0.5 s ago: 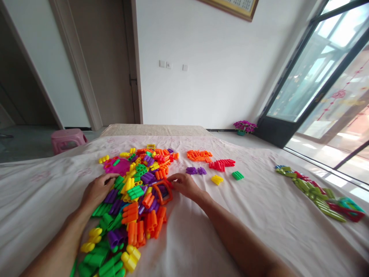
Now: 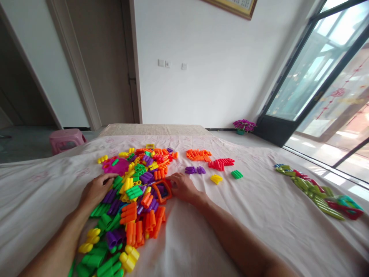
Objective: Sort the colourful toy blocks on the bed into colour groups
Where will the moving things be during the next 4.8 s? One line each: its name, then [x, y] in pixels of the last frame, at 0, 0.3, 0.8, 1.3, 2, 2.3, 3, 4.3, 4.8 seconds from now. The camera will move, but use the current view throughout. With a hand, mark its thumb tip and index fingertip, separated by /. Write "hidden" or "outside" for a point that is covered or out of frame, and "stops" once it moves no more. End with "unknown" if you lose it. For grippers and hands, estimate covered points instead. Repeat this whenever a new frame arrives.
red toy block: hidden [175, 180] [182, 174] [194, 160] [195, 161] [187, 164] [213, 161] [209, 166] [213, 166]
right hand: [171, 188]/[165, 179] [174, 185]/[171, 176] [180, 176]/[179, 173] [193, 163]/[192, 161] [194, 164]/[198, 160] [184, 168]/[189, 161] [210, 163]/[211, 161] [206, 170]/[205, 167] [211, 169]/[210, 167]

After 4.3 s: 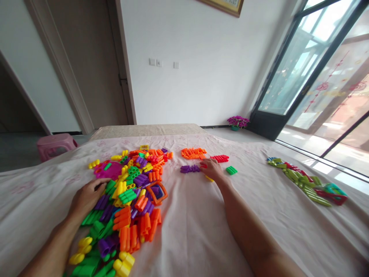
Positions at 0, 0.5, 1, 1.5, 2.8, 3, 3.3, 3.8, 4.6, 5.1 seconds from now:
orange rectangular frame: [156, 192] [156, 192] [156, 192] [156, 192] [156, 192] [156, 192] [156, 192] [164, 185] [176, 177] [168, 181]
teal square frame: hidden hidden hidden hidden hidden hidden [157, 192] [162, 187] [164, 183] [161, 182]
right hand: [202, 168]/[201, 164] [206, 166]/[205, 165] [205, 160]/[202, 158] [196, 165]/[190, 163] [193, 168]/[188, 167] [191, 167]/[185, 166] [168, 185]/[164, 180] [169, 180]/[165, 177] [178, 172]/[174, 172] [173, 177]/[169, 174]

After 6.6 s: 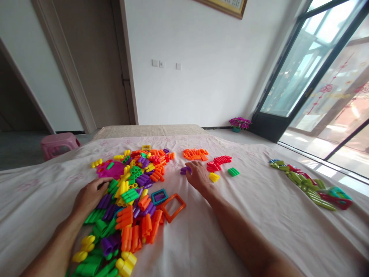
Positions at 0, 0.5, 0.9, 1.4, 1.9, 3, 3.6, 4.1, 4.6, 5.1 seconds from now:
teal square frame: [159, 197] [159, 197] [159, 197] [159, 197] [159, 197] [170, 191] [163, 200] stops
purple toy block: [188, 170] [199, 177] stops
purple toy block: [159, 198] [159, 198] [159, 198] [159, 198] [159, 198] hidden [166, 185] [190, 167] stops
right hand: [188, 171]/[185, 166] [175, 183]/[169, 183] [174, 186]/[168, 187] [188, 170]/[184, 165] [180, 178]/[176, 173] [172, 188]/[165, 181] [167, 189]/[162, 184] [193, 169]/[188, 161] [159, 219]/[157, 210] [157, 218]/[158, 212]

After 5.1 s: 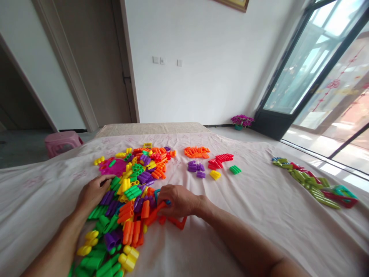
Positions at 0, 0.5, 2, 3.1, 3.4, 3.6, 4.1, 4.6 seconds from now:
orange toy block: [155, 214] [167, 179] [163, 180] [158, 185] [161, 180] [157, 182] [172, 167] [200, 155]
left hand: [110, 180]/[114, 177] [110, 180]/[114, 177] [114, 178]/[119, 175] [152, 182]/[153, 184] [152, 182]/[154, 183] [152, 183]/[155, 180] [140, 175]/[142, 169] [102, 178]/[103, 175]
right hand: [159, 215]/[160, 209] [173, 179]/[172, 182] [167, 179]/[168, 183] [160, 187]/[158, 185] [163, 180]/[162, 179] [159, 184]/[158, 182] [175, 166]/[174, 165] [203, 156]/[205, 149]

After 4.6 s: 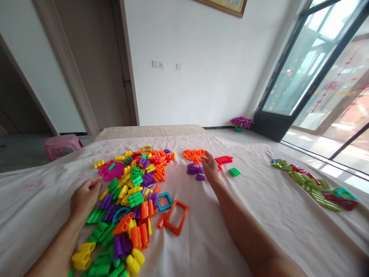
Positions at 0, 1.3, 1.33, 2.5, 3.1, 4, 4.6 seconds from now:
small orange toy block: hidden [157, 179] [157, 179] [182, 161] stops
left hand: [100, 181]/[101, 178] [107, 183]/[110, 180] stops
right hand: [202, 159]/[204, 152] [159, 185]/[156, 177] [160, 185]/[157, 178] [186, 161]/[183, 157] [170, 182]/[167, 179] [173, 180]/[168, 178] [168, 186]/[160, 181]

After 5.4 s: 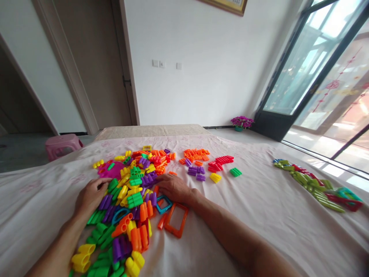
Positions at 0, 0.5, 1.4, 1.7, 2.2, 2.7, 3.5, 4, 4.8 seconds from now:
teal square frame: [163, 204] [163, 204] [163, 204] [163, 204] [163, 204] [163, 204] [163, 207] [167, 190] [164, 203]
slim orange toy block: [156, 189] [157, 190] [165, 173] [165, 173] [170, 170] [179, 165] stops
right hand: [160, 190]/[155, 188] [158, 194]/[153, 188] [167, 176]/[167, 173] [168, 175]/[168, 173] [172, 172]/[172, 172] [181, 163]/[183, 157] [161, 210]/[155, 202] [166, 188]/[165, 188] [172, 180]/[166, 178]

